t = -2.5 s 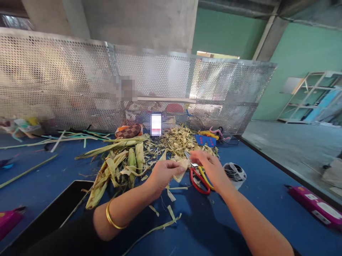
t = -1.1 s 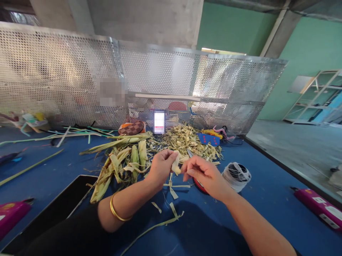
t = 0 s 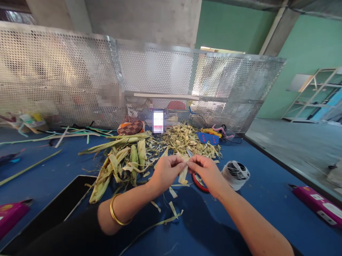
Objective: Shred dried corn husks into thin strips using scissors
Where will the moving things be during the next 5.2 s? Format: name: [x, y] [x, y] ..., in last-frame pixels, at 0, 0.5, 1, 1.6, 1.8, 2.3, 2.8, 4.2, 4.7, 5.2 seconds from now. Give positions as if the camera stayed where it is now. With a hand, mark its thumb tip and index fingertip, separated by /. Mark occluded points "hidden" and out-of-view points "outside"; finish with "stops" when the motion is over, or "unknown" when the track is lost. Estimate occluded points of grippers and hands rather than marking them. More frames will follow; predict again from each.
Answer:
small pale corn husk piece: [184, 169] [184, 171] [178, 164] [183, 165] [178, 165] [174, 156] [169, 147] [182, 153] stops
left hand: [187, 163]/[186, 170] [190, 167]/[188, 172] [182, 158]/[180, 163] [181, 158]/[181, 160] [178, 153]/[176, 157] [176, 148]/[176, 154] [176, 148]/[174, 154] [187, 157]/[186, 163] [188, 161]/[184, 165] [189, 160]/[185, 166]
right hand: [186, 162]/[189, 168] [188, 168]/[189, 170] [192, 165]/[193, 169] [187, 158]/[184, 161] [179, 174]/[179, 170] [179, 175]/[175, 168] [178, 179]/[174, 185] [190, 166]/[182, 165] [187, 170]/[182, 166] [188, 167]/[183, 170]

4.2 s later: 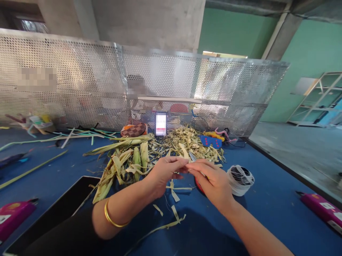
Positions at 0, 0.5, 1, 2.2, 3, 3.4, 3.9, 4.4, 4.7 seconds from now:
scissors with red and yellow handles: [200, 176] [200, 176] [200, 176] [200, 176] [204, 163] [193, 173] [192, 176] [202, 178] [199, 179]
small pale corn husk piece: [185, 156] [184, 156] [185, 158] [188, 175] [171, 150] [168, 147] [171, 152] [176, 157] [187, 170]
left hand: [190, 160]/[189, 166] [191, 165]/[187, 168] [192, 163]/[188, 169] [196, 174]/[194, 178] [174, 149]/[172, 155] [170, 146]/[169, 152] [175, 150]/[173, 157] [178, 157]/[175, 156] [188, 171]/[188, 167]
right hand: [193, 169]/[185, 168] [190, 173]/[185, 169] [191, 171]/[186, 173] [197, 164]/[194, 167] [196, 167]/[197, 162] [186, 177]/[186, 159] [183, 176]/[181, 167] [202, 172]/[205, 173] [193, 171]/[187, 166]

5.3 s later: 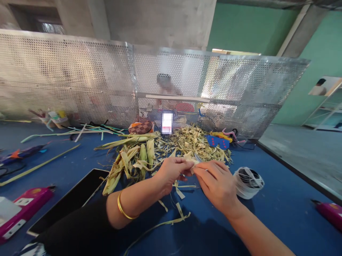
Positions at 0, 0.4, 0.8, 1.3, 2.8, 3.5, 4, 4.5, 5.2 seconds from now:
left hand: [198, 163]/[192, 170] [196, 166]/[192, 168] [198, 163]/[195, 168] [202, 168]/[194, 171] [201, 168]/[195, 171] [198, 166]/[194, 168] [197, 167]/[196, 169] [199, 167]/[198, 169] [204, 170]/[199, 169]
right hand: [198, 170]/[192, 171] [196, 170]/[195, 173] [197, 168]/[199, 170] [197, 168]/[200, 163] [198, 169]/[201, 166] [199, 168]/[195, 171] [199, 167]/[198, 171] [200, 167]/[202, 168] [200, 167]/[201, 165]

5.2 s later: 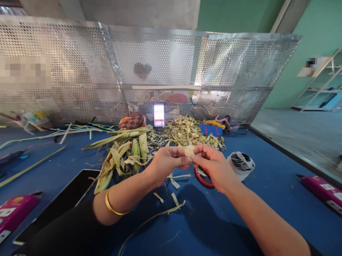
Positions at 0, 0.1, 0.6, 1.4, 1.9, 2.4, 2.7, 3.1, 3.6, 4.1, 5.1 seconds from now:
left hand: [195, 160]/[190, 160] [194, 160]/[191, 160] [188, 159]/[184, 159] [190, 155]/[189, 158] [192, 157]/[191, 156] [189, 155]/[186, 158] [187, 155]/[185, 156] [186, 155]/[185, 157] [187, 156]/[190, 158] [192, 156]/[191, 158] [190, 154]/[189, 158]
right hand: [191, 157]/[193, 154] [191, 155]/[193, 154] [196, 158]/[187, 160] [193, 156]/[190, 159] [192, 157]/[192, 160] [191, 156]/[194, 156] [194, 156]/[187, 157] [192, 157]/[187, 158] [192, 155]/[192, 156] [192, 155]/[196, 151] [192, 156]/[192, 158]

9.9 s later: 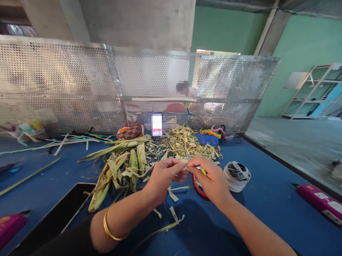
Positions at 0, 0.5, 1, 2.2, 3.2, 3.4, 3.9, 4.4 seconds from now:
scissors with red and yellow handles: [199, 177] [199, 177] [199, 177] [199, 177] [200, 176] [201, 174] [216, 191] [208, 219]
small pale corn husk piece: [184, 163] [187, 163] [184, 163] [184, 183] [179, 192] [173, 188] [171, 184] [170, 182]
left hand: [188, 163]/[185, 170] [187, 166]/[189, 170] [188, 165]/[187, 168] [187, 186]/[185, 189] [185, 195]/[180, 195] [179, 190]/[175, 192] [173, 183]/[171, 187] [173, 182]/[171, 185]
right hand: [190, 167]/[188, 171] [191, 165]/[194, 166] [193, 166]/[189, 169] [186, 182]/[186, 186] [210, 189]/[206, 181] [209, 186]/[205, 174] [206, 203]/[203, 183] [196, 234]/[194, 209]

